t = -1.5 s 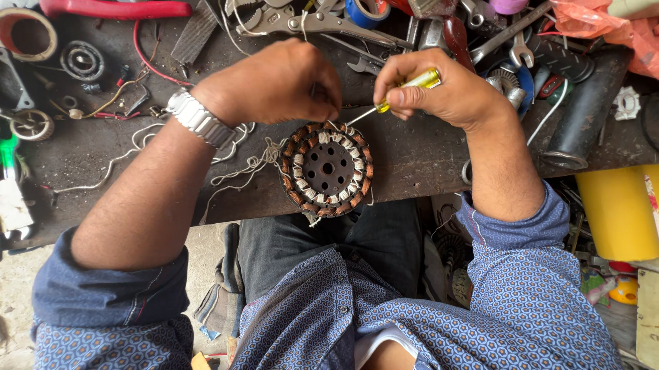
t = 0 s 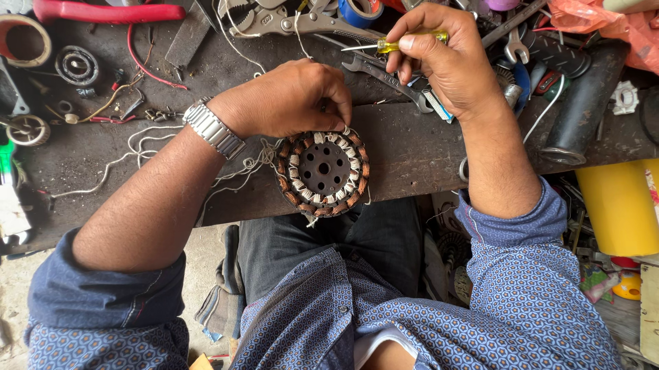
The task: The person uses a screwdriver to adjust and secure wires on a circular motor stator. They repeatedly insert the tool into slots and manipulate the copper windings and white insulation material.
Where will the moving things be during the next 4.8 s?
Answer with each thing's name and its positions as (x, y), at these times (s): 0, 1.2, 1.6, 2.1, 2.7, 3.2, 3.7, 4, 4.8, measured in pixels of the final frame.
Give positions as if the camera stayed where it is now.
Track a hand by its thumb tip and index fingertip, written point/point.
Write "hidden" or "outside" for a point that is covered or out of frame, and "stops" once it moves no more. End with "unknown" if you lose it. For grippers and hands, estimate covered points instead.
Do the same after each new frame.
yellow-handled screwdriver: (395, 43) (395, 41) (396, 41) (374, 95) (378, 59) (394, 82) (390, 156) (390, 150) (385, 148)
white lacing string: (301, 41) (300, 41) (335, 109) (312, 71) (308, 104) (313, 39) (307, 40) (302, 37) (311, 35)
left hand: (342, 127)/(347, 120) (347, 116)/(350, 111) (328, 102)/(341, 85) (280, 2)/(278, 3) (312, 64)/(320, 45) (337, 125)/(342, 110) (333, 125)/(342, 120) (331, 125)/(341, 121) (334, 125)/(345, 117)
right hand: (403, 39)/(392, 39) (403, 35)/(392, 36) (403, 38)/(394, 37) (375, 101)/(365, 96) (390, 70)/(373, 63) (392, 88)/(381, 76) (381, 153)/(382, 144) (382, 145)/(382, 136) (377, 144)/(378, 135)

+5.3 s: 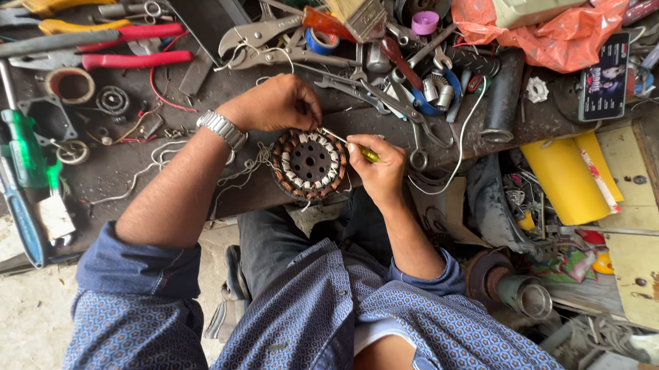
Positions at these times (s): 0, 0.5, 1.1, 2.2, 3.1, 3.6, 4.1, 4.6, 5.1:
yellow-handled screwdriver: (356, 148) (357, 147) (355, 147) (354, 147) (355, 139) (358, 138) (372, 122) (357, 137) (353, 140)
right hand: (350, 147)/(351, 139) (351, 144)/(351, 137) (351, 142)/(349, 137) (350, 142)/(350, 137) (358, 135)/(355, 133) (362, 134)/(357, 134) (370, 131)/(376, 119) (360, 133)/(361, 136) (356, 135)/(356, 137)

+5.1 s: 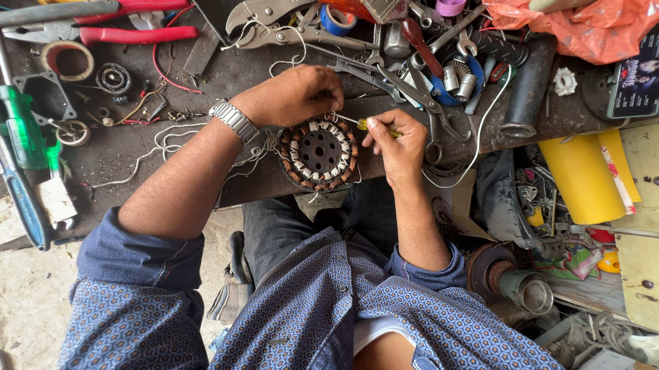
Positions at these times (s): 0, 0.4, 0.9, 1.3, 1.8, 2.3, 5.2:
yellow-handled screwdriver: (367, 125) (370, 120) (368, 120) (361, 121) (370, 116) (356, 127) (354, 131)
white lacing string: (303, 47) (303, 45) (319, 101) (314, 102) (271, 55) (320, 105) (277, 94)
left hand: (337, 109)/(336, 104) (326, 108)/(330, 99) (324, 57)/(328, 50) (327, 64)/(327, 56) (332, 105)/(337, 93) (341, 92)/(345, 84) (282, 23)/(280, 21)
right hand: (370, 121)/(369, 123) (376, 120)/(372, 117) (371, 122)/(369, 115) (360, 125)/(360, 115) (369, 119)/(370, 109) (353, 127)/(351, 120) (357, 134)/(356, 125)

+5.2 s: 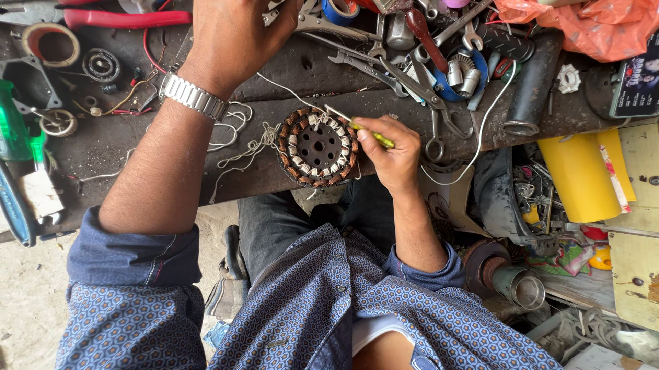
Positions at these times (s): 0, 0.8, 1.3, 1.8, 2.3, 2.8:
yellow-handled screwdriver: (359, 127) (399, 136) (417, 188) (419, 180) (411, 159) (421, 129)
white lacing string: (280, 86) (272, 71) (300, 136) (311, 126) (343, 132) (405, 193)
left hand: (287, 10)/(285, 8) (348, 123)/(358, 119) (379, 177)/(377, 172) (379, 170)/(383, 162) (381, 194)/(378, 188) (389, 249)/(384, 245)
right hand: (362, 130)/(361, 121) (407, 136)/(404, 130) (424, 185)/(425, 182) (429, 175)/(425, 168) (425, 155)/(416, 154) (443, 134)/(428, 124)

